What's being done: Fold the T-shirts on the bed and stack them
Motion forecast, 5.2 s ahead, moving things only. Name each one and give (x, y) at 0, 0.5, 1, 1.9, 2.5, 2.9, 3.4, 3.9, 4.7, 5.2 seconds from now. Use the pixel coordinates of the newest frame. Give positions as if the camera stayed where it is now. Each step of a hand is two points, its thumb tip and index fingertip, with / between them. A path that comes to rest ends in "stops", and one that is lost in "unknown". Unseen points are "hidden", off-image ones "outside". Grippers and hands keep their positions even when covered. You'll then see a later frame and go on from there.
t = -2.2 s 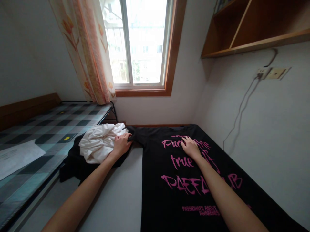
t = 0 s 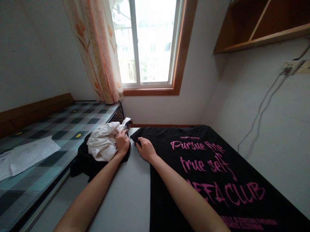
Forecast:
left hand: (125, 135)/(128, 130) (128, 136)/(131, 134) (133, 139)/(138, 138) (126, 137)/(127, 136) (125, 133)/(127, 129) (128, 138)/(131, 136) (125, 131)/(128, 127) (126, 134)/(130, 130) (150, 148)/(146, 139) (145, 143)/(143, 140)
right hand: (136, 143)/(136, 141) (136, 152)/(138, 150) (136, 152)/(137, 149) (135, 153)/(136, 151) (131, 153)/(131, 154) (146, 136)/(146, 137) (147, 140)/(151, 134) (148, 137)/(151, 132) (196, 142)/(197, 137) (208, 146)/(208, 141)

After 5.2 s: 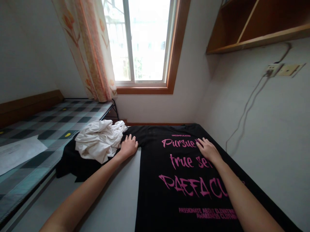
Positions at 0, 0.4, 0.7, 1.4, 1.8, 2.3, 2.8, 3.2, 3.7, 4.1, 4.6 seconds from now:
white T-shirt: (99, 140) (99, 140) (99, 140) (99, 140) (99, 140) (99, 140) (94, 138) (86, 137) (93, 138) (99, 140) (99, 140)
black T-shirt with pink lettering: (193, 175) (192, 175) (191, 176) (188, 170) (187, 167) (189, 165) (189, 166) (187, 167) (186, 168) (189, 167) (189, 167)
black T-shirt with white logo: (77, 165) (77, 165) (77, 165) (77, 165) (77, 165) (77, 165) (75, 162) (70, 163) stops
left hand: (136, 141)/(135, 138) (138, 128)/(136, 127) (139, 125)/(136, 127) (136, 120)/(135, 121) (141, 121)/(141, 122) (135, 137)/(135, 134) (116, 141)/(117, 137) (112, 132)/(113, 128) (118, 139)/(120, 136) (132, 146)/(136, 142) (137, 153)/(143, 150)
right hand: (197, 143)/(198, 139) (197, 145)/(198, 140) (197, 146)/(197, 140) (190, 140)/(192, 135) (188, 138)/(191, 133) (192, 140)/(191, 138) (164, 139)/(161, 138) (128, 143)/(129, 145) (125, 147)/(123, 145) (177, 143)/(176, 139) (202, 151)/(201, 146)

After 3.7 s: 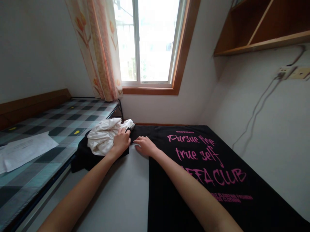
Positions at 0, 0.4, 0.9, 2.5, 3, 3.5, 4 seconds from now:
white T-shirt: (106, 136) (111, 138) (111, 138) (116, 139) (123, 127) (172, 143) (172, 144)
black T-shirt with white logo: (88, 159) (106, 147) stops
left hand: (128, 138)/(130, 135) (142, 146)/(146, 141) (148, 152)/(152, 149) (111, 130)/(111, 127) (115, 99)/(117, 99) (163, 125)/(162, 122) (154, 144)/(157, 138)
right hand: (135, 146)/(133, 144) (186, 144)/(185, 140) (212, 152)/(210, 147) (185, 146)/(181, 141) (184, 146)/(180, 142) (197, 135)/(191, 133) (189, 140)/(196, 134)

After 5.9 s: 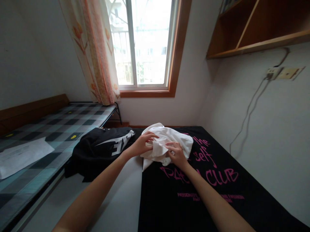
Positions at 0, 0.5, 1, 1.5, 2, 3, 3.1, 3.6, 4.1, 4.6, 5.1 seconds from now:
white T-shirt: (165, 144) (168, 145) (165, 145) (166, 145) (174, 145) (170, 142) (171, 141) (171, 141) stops
left hand: (156, 146)/(159, 139) (150, 160)/(156, 145) (151, 149)/(154, 149) (145, 137)/(150, 137) (138, 127)/(141, 124) (128, 126)/(131, 126) (128, 126)/(131, 126) (134, 124)/(133, 125) (142, 140)/(149, 138) (152, 138)/(152, 140) (143, 140)/(148, 139)
right hand: (166, 149)/(163, 149) (201, 138)/(197, 142) (183, 145)/(176, 140) (188, 136)/(186, 138) (205, 137)/(203, 135) (201, 137)/(200, 136) (206, 138)/(204, 137) (189, 141)/(188, 135) (173, 146)/(170, 147) stops

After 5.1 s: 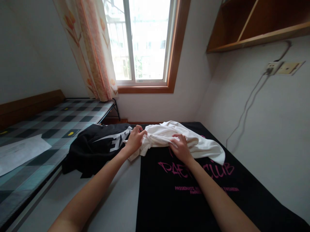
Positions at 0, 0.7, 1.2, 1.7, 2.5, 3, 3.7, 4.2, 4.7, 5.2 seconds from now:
white T-shirt: (171, 137) (171, 137) (173, 139) (185, 136) (182, 137) (174, 141) (164, 144) (166, 147) stops
left hand: (142, 136)/(146, 135) (149, 143)/(151, 140) (162, 151)/(169, 149) (147, 143)/(151, 138) (150, 146)/(155, 138) (150, 141)/(154, 134) (142, 125)/(143, 128) (130, 123)/(130, 128) (133, 131)/(132, 132) (137, 134)/(135, 132)
right hand: (170, 142)/(169, 143) (182, 137)/(181, 136) (163, 150)/(159, 146) (208, 133)/(212, 131) (180, 136)/(181, 136) (191, 128)/(187, 131) (194, 128)/(194, 136) (227, 130)/(224, 135) (185, 137)/(185, 132) (182, 140)/(183, 139)

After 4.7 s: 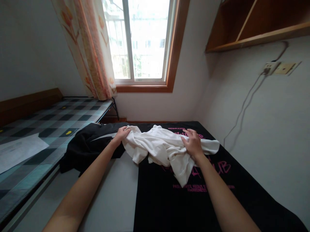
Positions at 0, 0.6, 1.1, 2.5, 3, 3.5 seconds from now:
white T-shirt: (164, 148) (164, 148) (164, 147) (162, 147) (164, 151) (174, 147)
left hand: (132, 130)/(131, 131) (136, 132)/(133, 131) (137, 147)/(142, 137) (143, 135)/(143, 135) (143, 147)/(147, 143) (142, 133)/(144, 131)
right hand: (184, 136)/(184, 131) (180, 139)/(181, 138) unknown

